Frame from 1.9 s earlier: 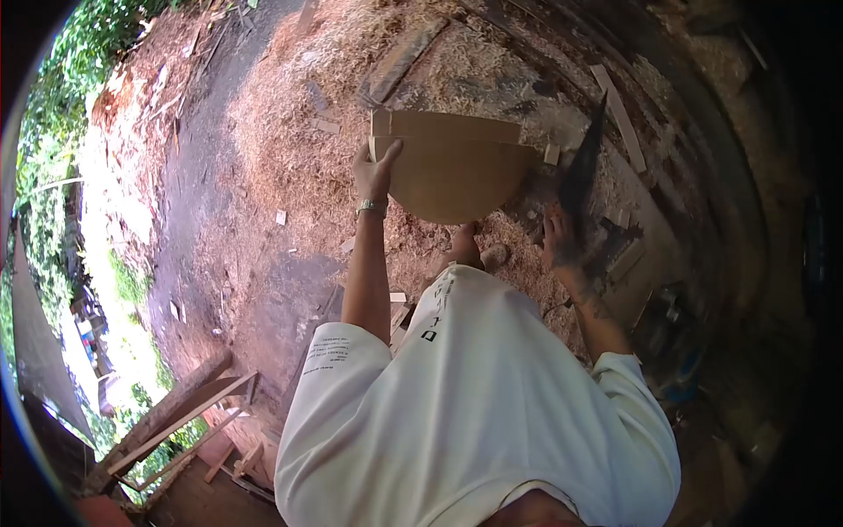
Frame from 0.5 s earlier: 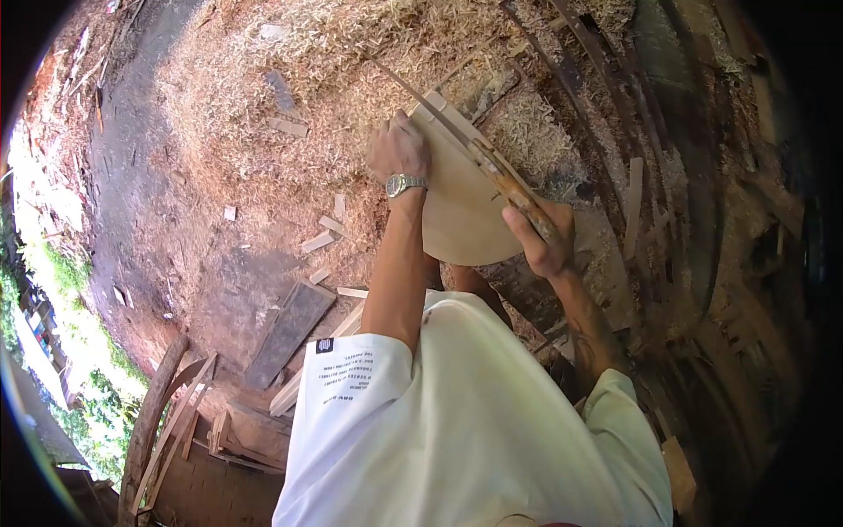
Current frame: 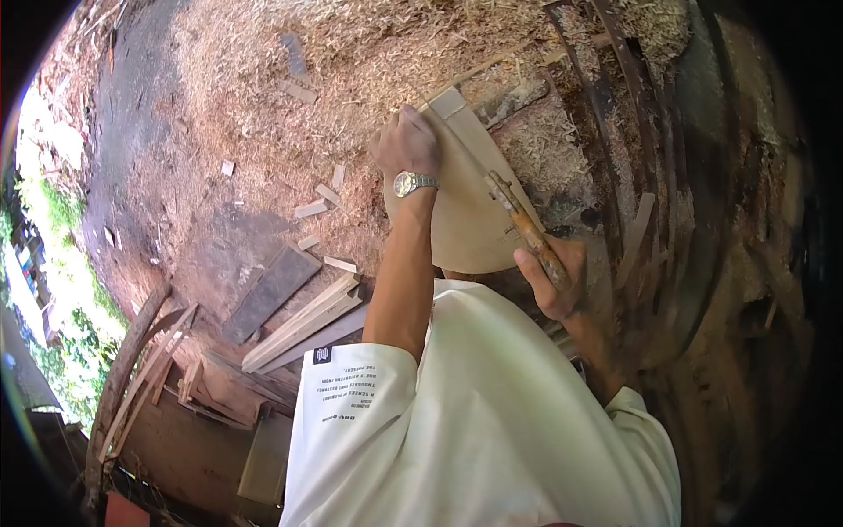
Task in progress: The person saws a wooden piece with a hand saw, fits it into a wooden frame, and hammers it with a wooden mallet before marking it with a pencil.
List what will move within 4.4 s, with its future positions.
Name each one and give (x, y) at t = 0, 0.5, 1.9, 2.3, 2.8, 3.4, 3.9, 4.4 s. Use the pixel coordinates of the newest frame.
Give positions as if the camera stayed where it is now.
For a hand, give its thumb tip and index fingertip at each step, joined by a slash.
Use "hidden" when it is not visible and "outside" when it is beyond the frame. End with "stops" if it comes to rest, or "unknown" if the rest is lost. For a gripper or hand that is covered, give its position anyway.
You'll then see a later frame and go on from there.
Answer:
semicircular wooden panel: (468, 198) (456, 194) (473, 197) (473, 200) (471, 201) (483, 190) (485, 193) (484, 198)
hand saw with wooden handle: (494, 187) (468, 155) (483, 151) (461, 123) (467, 129) (512, 194) (522, 203) (518, 196)
left hand: (407, 109)/(411, 123) (404, 111)/(407, 118) (428, 115)/(428, 123) (428, 115)/(428, 123) (426, 115)/(428, 124) (432, 114)/(433, 120) stops
right hand: (522, 249)/(536, 263) (515, 244)/(527, 257) (517, 222)/(525, 236) (479, 172)/(496, 192) (490, 189)/(492, 195) (540, 278)/(533, 247) (554, 281)/(547, 251) (551, 281)/(543, 257)

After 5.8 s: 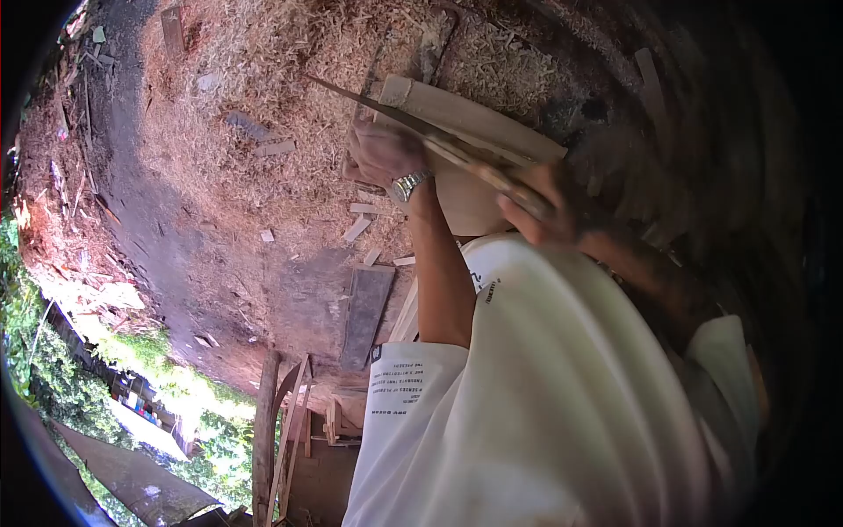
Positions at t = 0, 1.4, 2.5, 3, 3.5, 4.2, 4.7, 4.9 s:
semicircular wooden panel: (468, 165) (458, 173) (457, 178) (459, 173) (458, 172) (454, 168) (453, 156) (483, 200)
hand saw with wooden handle: (441, 142) (350, 112) (313, 99) (316, 92) (335, 106) (306, 100) (684, 235) (665, 293)
left hand: (361, 116)/(367, 118) (352, 117)/(345, 121) (348, 122)/(336, 121) (360, 122)/(348, 121) (355, 128)/(341, 126) (353, 128)/(341, 126) (382, 115)/(348, 110) (423, 181)/(384, 145)
right hand: (506, 200)/(488, 177) (402, 158)/(422, 147) (336, 129)/(363, 124) (327, 116)/(340, 115) (355, 137)/(377, 128) (352, 125)/(362, 118) (671, 277)/(664, 281) (654, 320)/(650, 311)

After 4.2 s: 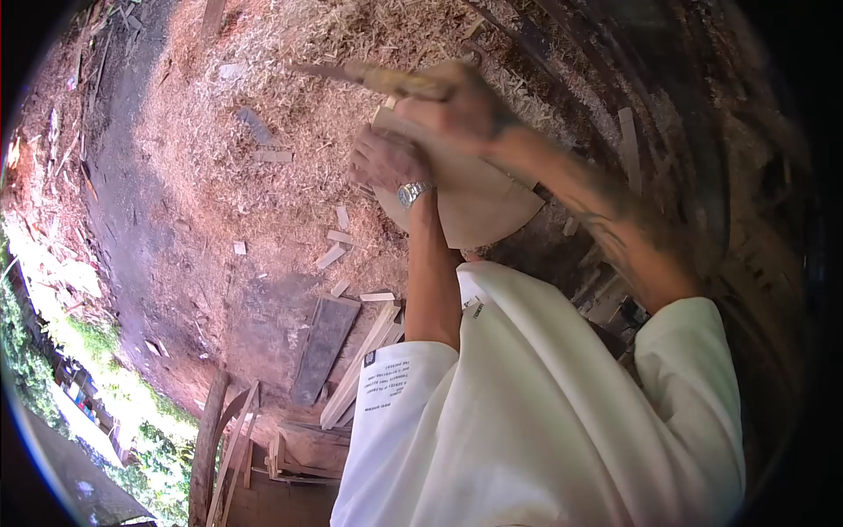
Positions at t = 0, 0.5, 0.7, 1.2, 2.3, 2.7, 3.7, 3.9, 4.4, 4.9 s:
semicircular wooden panel: (461, 182) (456, 177) (488, 208) (599, 342) (596, 347) (601, 357) (589, 361) (589, 361) (594, 369) (590, 372)
hand saw with wooden handle: (375, 79) (649, 237) (634, 296) (619, 351) (597, 365) (603, 377) (610, 342) (605, 342) (637, 342) (597, 258)
left hand: (381, 130)/(369, 128) (405, 127)/(372, 119) (444, 178)/(414, 143) (591, 340)/(617, 331) (586, 353)/(605, 349) (598, 366)/(611, 354) (589, 356)/(612, 352) (588, 356)/(610, 351) (587, 369)/(610, 365) (591, 373)/(593, 373)
right hand: (410, 108)/(415, 108) (646, 287)/(640, 291) (631, 331)/(627, 325) (595, 419)/(619, 403) (552, 414)/(586, 403) (560, 423)/(604, 411) (601, 392)/(588, 397) (595, 395)/(584, 398) (627, 387)/(625, 382) (560, 310)/(575, 302)

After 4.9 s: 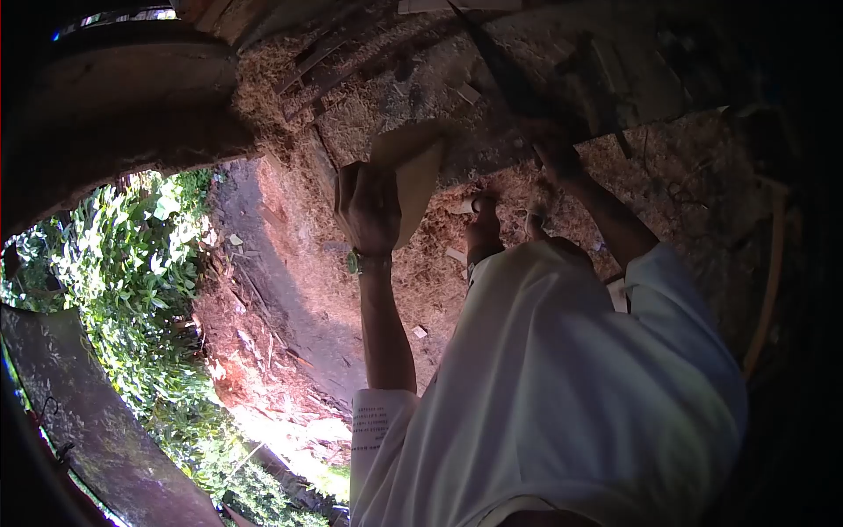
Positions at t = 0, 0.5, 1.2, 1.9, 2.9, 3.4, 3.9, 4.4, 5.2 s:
semicircular wooden panel: (406, 171) (446, 179) (546, 282) (647, 477) (649, 479) (633, 458) (616, 429) (612, 426) (607, 426)
hand saw with wooden handle: (507, 76) (520, 91) (520, 91) (520, 91) hidden hidden hidden hidden hidden
left hand: (388, 172)/(383, 172) (420, 132)/(408, 128) (453, 299)/(472, 261) (672, 454)/(676, 447) (682, 452)/(683, 448) (643, 467)/(644, 454) (618, 435)/(617, 430) (614, 432)/(613, 427) (607, 433)/(607, 428)
right hand: (538, 148)/(530, 125) (475, 195)/(485, 189) (572, 298)/(562, 265) (626, 504)/(632, 496) (631, 498)/(632, 487) (631, 457)/(634, 446) (619, 432)/(623, 421) (616, 427)/(621, 417) (607, 429)/(614, 419)

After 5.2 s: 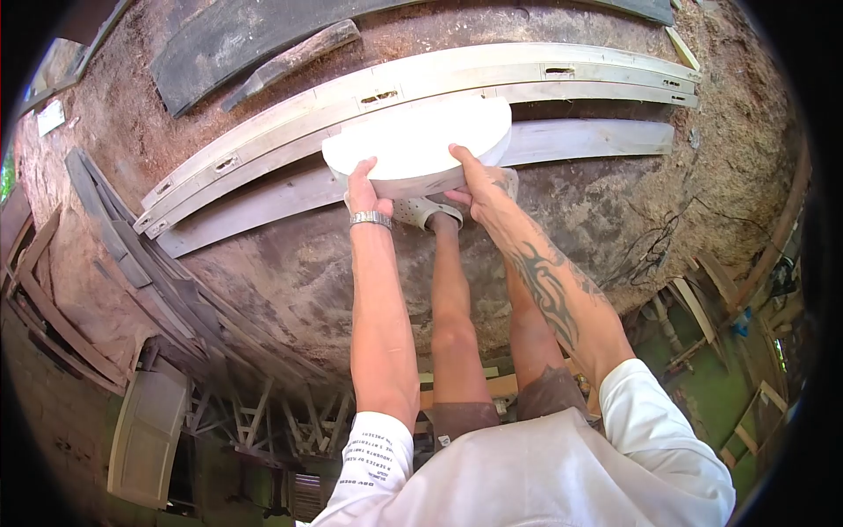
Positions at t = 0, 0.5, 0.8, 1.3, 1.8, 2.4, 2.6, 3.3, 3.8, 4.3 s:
semicircular wooden panel: (419, 145) (417, 125) (413, 127) (405, 129) (388, 142) (389, 131) (385, 138) (429, 201) (428, 228) (423, 208)
left hand: (373, 157)/(367, 151) (360, 116)/(355, 117) (361, 126)/(354, 127) (362, 125)/(359, 135) (361, 134)/(355, 154) (356, 125)/(352, 151) (344, 119)/(341, 146) (363, 162)/(327, 162) (340, 180)/(316, 159) (317, 153)/(320, 133)
right hand: (453, 146)/(461, 163) (459, 160)/(455, 116) (454, 144)/(450, 115) (452, 145)/(440, 111) (447, 152)/(431, 120) (444, 138)/(421, 106) (432, 142)/(417, 111) (435, 119)/(431, 85) (442, 164)/(441, 131) (435, 151)/(426, 117)

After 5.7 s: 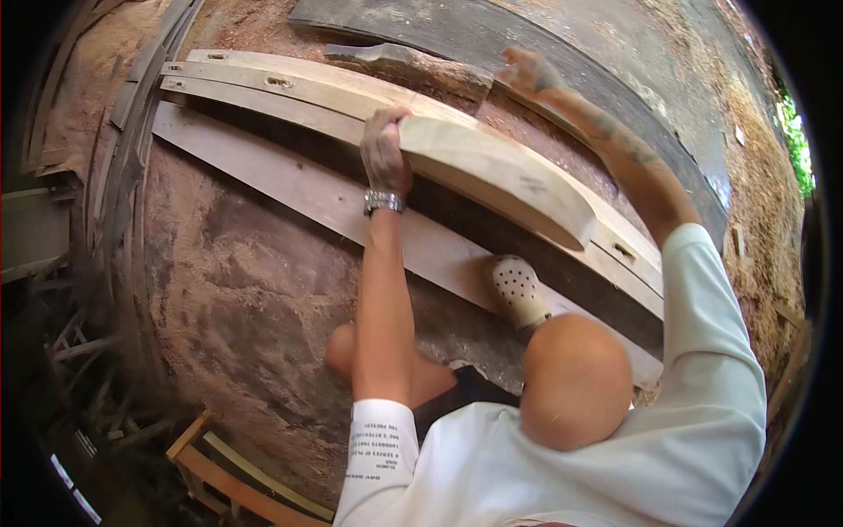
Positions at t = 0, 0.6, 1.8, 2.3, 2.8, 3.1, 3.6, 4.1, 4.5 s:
semicircular wooden panel: (487, 178) (494, 182) (473, 204) (473, 204) (481, 186) (478, 192) (462, 194) (464, 192) (485, 205)
rough wooden club mallet: (415, 69) (510, 104) (667, 267) (593, 382) (581, 263) (600, 327) (548, 295) (532, 285) (612, 474)
left hand: (391, 123)/(405, 116) (391, 129)/(407, 124) (744, 218)/(707, 170) unknown
right hand: (496, 71)/(506, 50) (578, 139)/(579, 123) (712, 349)/(748, 295) (659, 365)/(695, 356) (524, 361)/(559, 352) (533, 402)/(562, 384) (515, 370)/(535, 363) (502, 354)/(535, 344) (541, 419)/(581, 410)

